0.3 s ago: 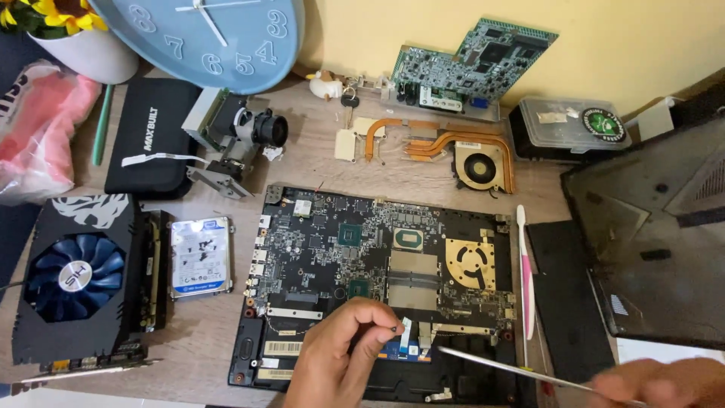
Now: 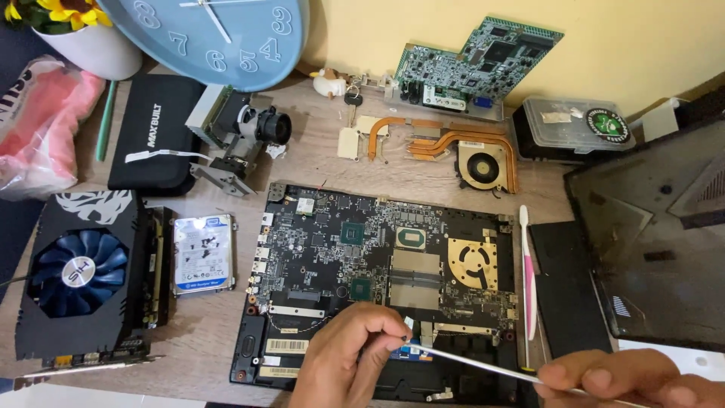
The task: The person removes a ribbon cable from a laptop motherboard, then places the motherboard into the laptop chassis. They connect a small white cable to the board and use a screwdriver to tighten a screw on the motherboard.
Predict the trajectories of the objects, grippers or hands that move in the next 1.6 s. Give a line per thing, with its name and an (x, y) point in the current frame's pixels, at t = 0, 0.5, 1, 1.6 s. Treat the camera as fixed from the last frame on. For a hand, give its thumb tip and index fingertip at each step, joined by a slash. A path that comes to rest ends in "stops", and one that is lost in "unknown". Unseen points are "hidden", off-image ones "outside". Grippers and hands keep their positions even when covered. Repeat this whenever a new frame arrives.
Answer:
right hand: (660, 384)/(596, 367) (642, 406)/(602, 374) (631, 387)/(576, 365) (632, 390)/(586, 368)

